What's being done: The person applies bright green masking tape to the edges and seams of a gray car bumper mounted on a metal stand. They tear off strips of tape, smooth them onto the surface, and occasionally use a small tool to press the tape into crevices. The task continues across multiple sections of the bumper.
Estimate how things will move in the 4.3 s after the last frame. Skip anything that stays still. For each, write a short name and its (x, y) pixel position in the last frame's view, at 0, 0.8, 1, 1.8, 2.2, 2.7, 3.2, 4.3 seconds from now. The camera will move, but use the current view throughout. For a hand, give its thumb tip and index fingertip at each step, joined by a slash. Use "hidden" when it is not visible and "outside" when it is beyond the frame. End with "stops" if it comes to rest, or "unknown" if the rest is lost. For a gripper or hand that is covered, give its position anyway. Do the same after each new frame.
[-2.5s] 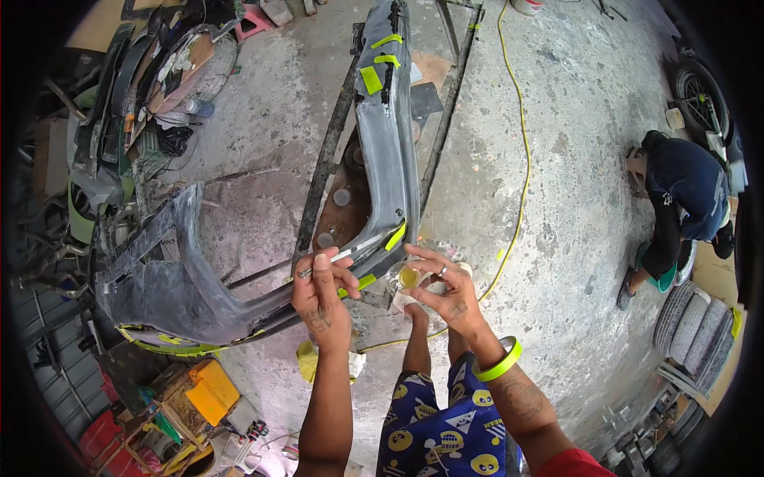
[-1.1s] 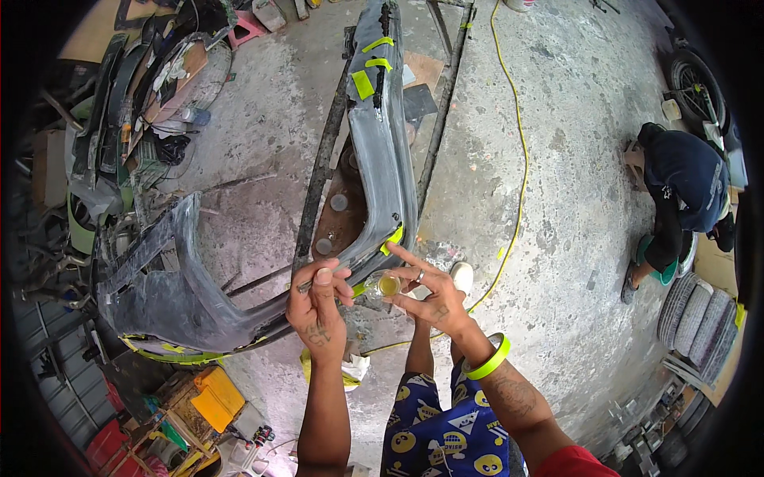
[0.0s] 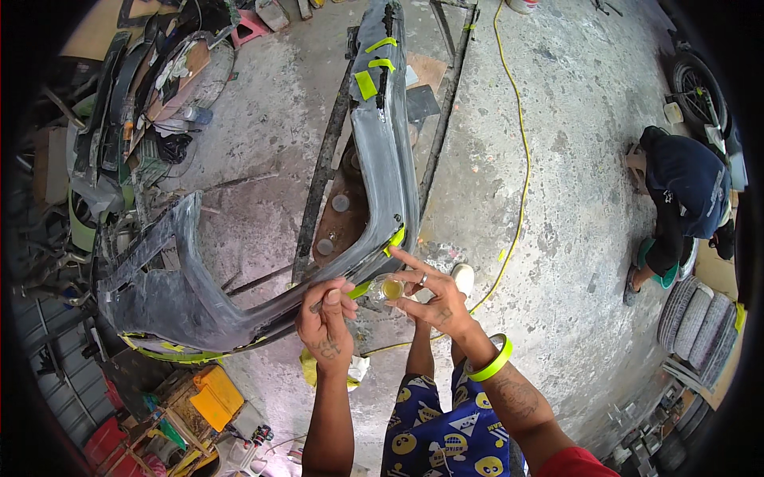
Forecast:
small clear plastic cup of yellow liquid: (389, 290) (387, 294) (388, 296) (392, 293) (396, 284) (396, 284) (399, 282) (410, 288)
left hand: (331, 291)/(336, 281) (313, 293)/(322, 284) (311, 295)/(321, 286) (313, 297)/(324, 286) (314, 296)/(324, 285) (312, 299)/(323, 287) stops
right hand: (396, 305)/(390, 277) (395, 309)/(390, 282) (395, 310)/(388, 285) (396, 307)/(394, 282) (400, 301)/(398, 273) (400, 302)/(397, 275) (402, 298)/(401, 271) (415, 303)/(411, 274)

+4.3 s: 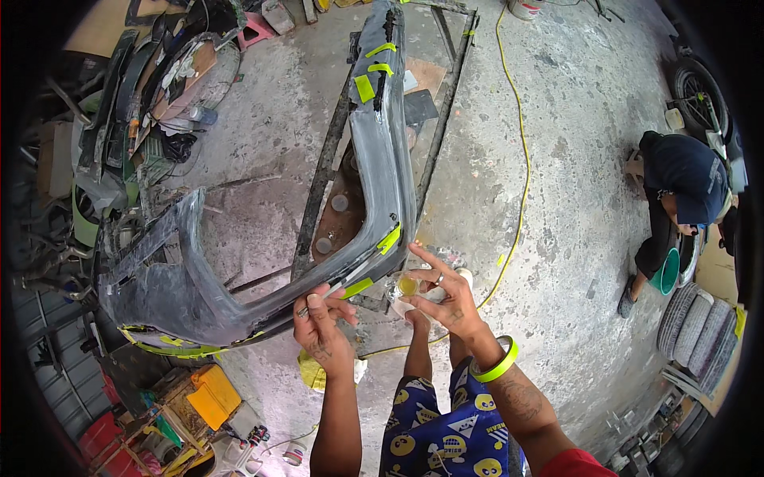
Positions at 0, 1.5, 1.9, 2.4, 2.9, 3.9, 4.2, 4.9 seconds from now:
small clear plastic cup of yellow liquid: (406, 286) (426, 280) (424, 278) (422, 275) (422, 275) (459, 323) (496, 378) (394, 468)
thin flat metal blade tool: (338, 293) (371, 287) (373, 287) (380, 285) (377, 286) (339, 370) (355, 441) (188, 438)
roll of bright green masking tape: (495, 360) (525, 335) (523, 331) (521, 329) (520, 330) (569, 391) (588, 437) outside
left hand: (310, 298)/(320, 286) (364, 313)/(363, 300) (366, 313)/(366, 299) (376, 315)/(373, 302) (371, 319)/(369, 303) (290, 406)/(305, 388) (291, 464)/(311, 444) (175, 451)/(182, 441)
right hand: (410, 301)/(407, 273) (429, 294)/(424, 270) (427, 293)/(422, 267) (426, 290)/(420, 265) (425, 292)/(419, 265) (463, 342)/(462, 311) (495, 396)/(501, 369) (394, 474)/(392, 466)

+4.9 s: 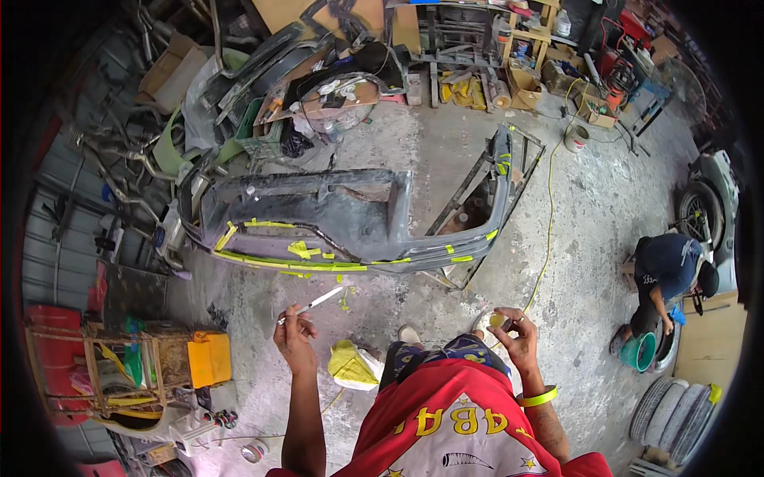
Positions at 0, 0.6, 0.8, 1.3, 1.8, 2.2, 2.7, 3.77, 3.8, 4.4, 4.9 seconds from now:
small clear plastic cup of yellow liquid: (497, 320) (480, 320) (482, 326) (486, 325) (483, 326) (485, 327) (491, 326) (505, 238) (502, 240) (506, 239) (505, 228)
thin flat metal blade tool: (315, 303) (304, 310) (307, 308) (327, 301) (335, 302) (342, 297) (348, 293) (422, 271) (422, 271) (485, 239) (374, 258)
roll of bright green masking tape: (537, 397) (517, 407) (517, 414) (525, 411) (527, 407) (527, 410) (530, 412) (583, 271) (582, 273) (585, 264) (582, 263)
left hand: (287, 312)/(297, 308) (276, 319)/(285, 315) (281, 314)/(290, 311) (301, 308)/(311, 304) (309, 307)/(320, 305) (314, 302)/(325, 301) (318, 297)/(329, 296) (394, 282)/(399, 280) (394, 281)/(400, 280) (458, 247)/(464, 249) (344, 284)/(352, 276)
right hand: (492, 332)/(498, 313) (474, 328)/(485, 304) (476, 336)/(484, 318) (478, 336)/(486, 318) (474, 339)/(482, 318) (476, 341)/(484, 320) (482, 340)/(491, 318) (510, 250)/(504, 230) (508, 252)/(502, 232) (512, 253)/(505, 233) (510, 240)/(505, 221)

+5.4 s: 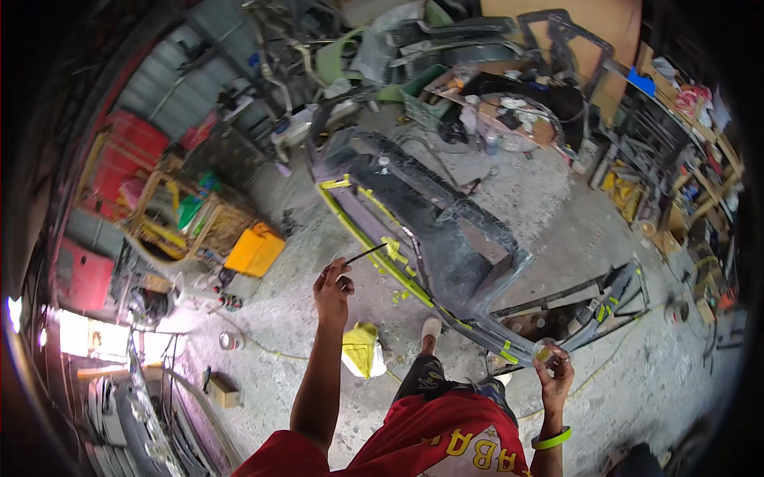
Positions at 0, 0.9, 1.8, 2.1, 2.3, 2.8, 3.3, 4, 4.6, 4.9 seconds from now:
small clear plastic cup of yellow liquid: (544, 353) (507, 364) (504, 366) (504, 369) (505, 371) (504, 374) (499, 364) (580, 368) (590, 399) (578, 418)
thin flat metal blade tool: (362, 255) (495, 258) (436, 211) (446, 213) hidden hidden hidden hidden hidden hidden
roll of bright green masking tape: (552, 439) (468, 451) (472, 455) (468, 458) (467, 460) (464, 460) (464, 452) (571, 455) (597, 450) (588, 465)
left hand: (335, 266)/(342, 263) (476, 267)/(480, 265) (426, 216)/(425, 217) (433, 220)/(433, 222) (433, 221)/(433, 221) (436, 219)/(435, 220) (465, 284)/(470, 277) (530, 454)/(548, 427) (577, 459)/(585, 444) (538, 446)/(544, 425)
right hand: (536, 365)/(548, 351) (492, 369)/(512, 361) (490, 372)/(510, 363) (489, 375)/(509, 366) (491, 377)/(510, 369) (491, 378)/(511, 370) (487, 368)/(509, 359) (573, 378)/(587, 366) (583, 410)/(597, 392) (572, 431)/(585, 412)

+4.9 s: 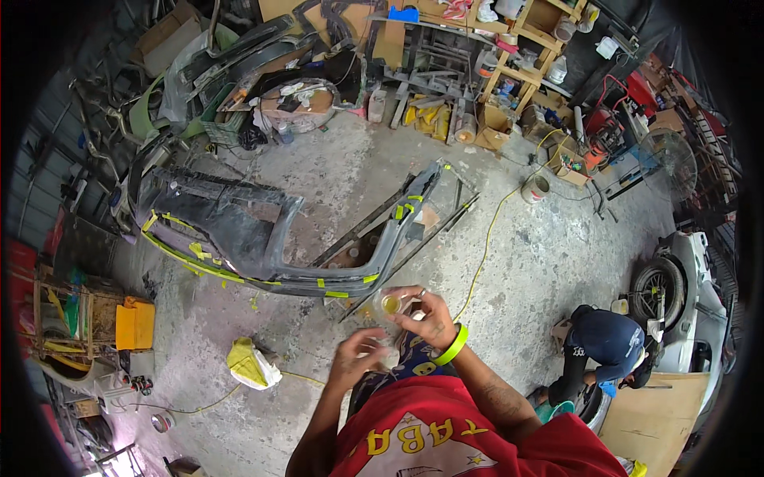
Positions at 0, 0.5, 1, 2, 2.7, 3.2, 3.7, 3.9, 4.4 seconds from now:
small clear plastic cup of yellow liquid: (390, 304) (467, 252) (508, 193) (393, 197) (337, 234) (342, 246) hidden hidden hidden
roll of bright green masking tape: (451, 346) (512, 284) (538, 229) (528, 258) (548, 314) (548, 304) (554, 316) (552, 315) (552, 323)
left hand: (387, 355)/(383, 334) (450, 288)/(442, 265) (504, 235)/(484, 185) (390, 235)/(366, 202) (348, 258)/(334, 237) (349, 270)/(338, 250) (354, 280)/(340, 258) stops
right hand: (395, 321)/(394, 295) (461, 283)/(452, 262) (496, 233)/(486, 213) (489, 260)/(486, 269) (517, 310)/(516, 316) (518, 294)/(516, 297) (524, 305)/(524, 309) (524, 303)/(524, 306) (523, 312)/(522, 315)

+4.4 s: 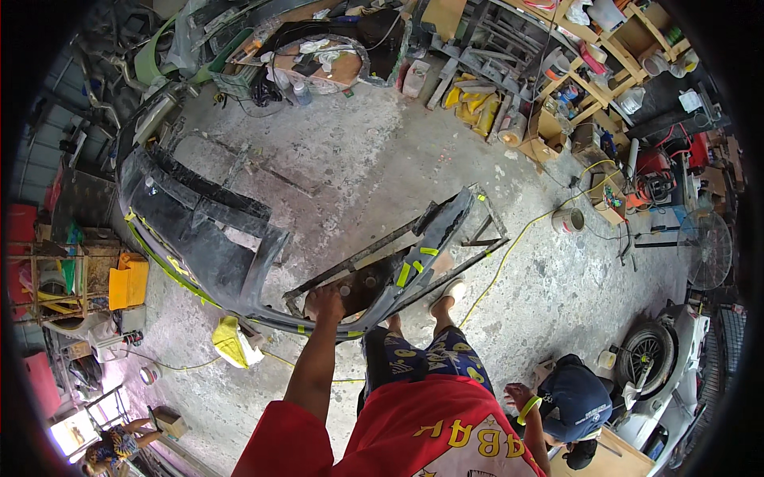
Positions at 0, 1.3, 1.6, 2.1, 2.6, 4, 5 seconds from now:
roll of bright green masking tape: (529, 409) (527, 381) (488, 340) (474, 345) (476, 351) (526, 290) (538, 286)
left hand: (339, 306)/(334, 285) (351, 288)/(344, 278) (458, 344)/(468, 302) (478, 369)/(488, 319) (469, 354)/(474, 328) (522, 311)/(520, 299) (527, 300)/(526, 289)
right hand: (507, 388)/(506, 387) (498, 364)/(502, 360) (456, 339)/(452, 328) (454, 356)/(451, 350) (483, 375)/(474, 357) (527, 308)/(518, 302) (538, 304)/(531, 296)

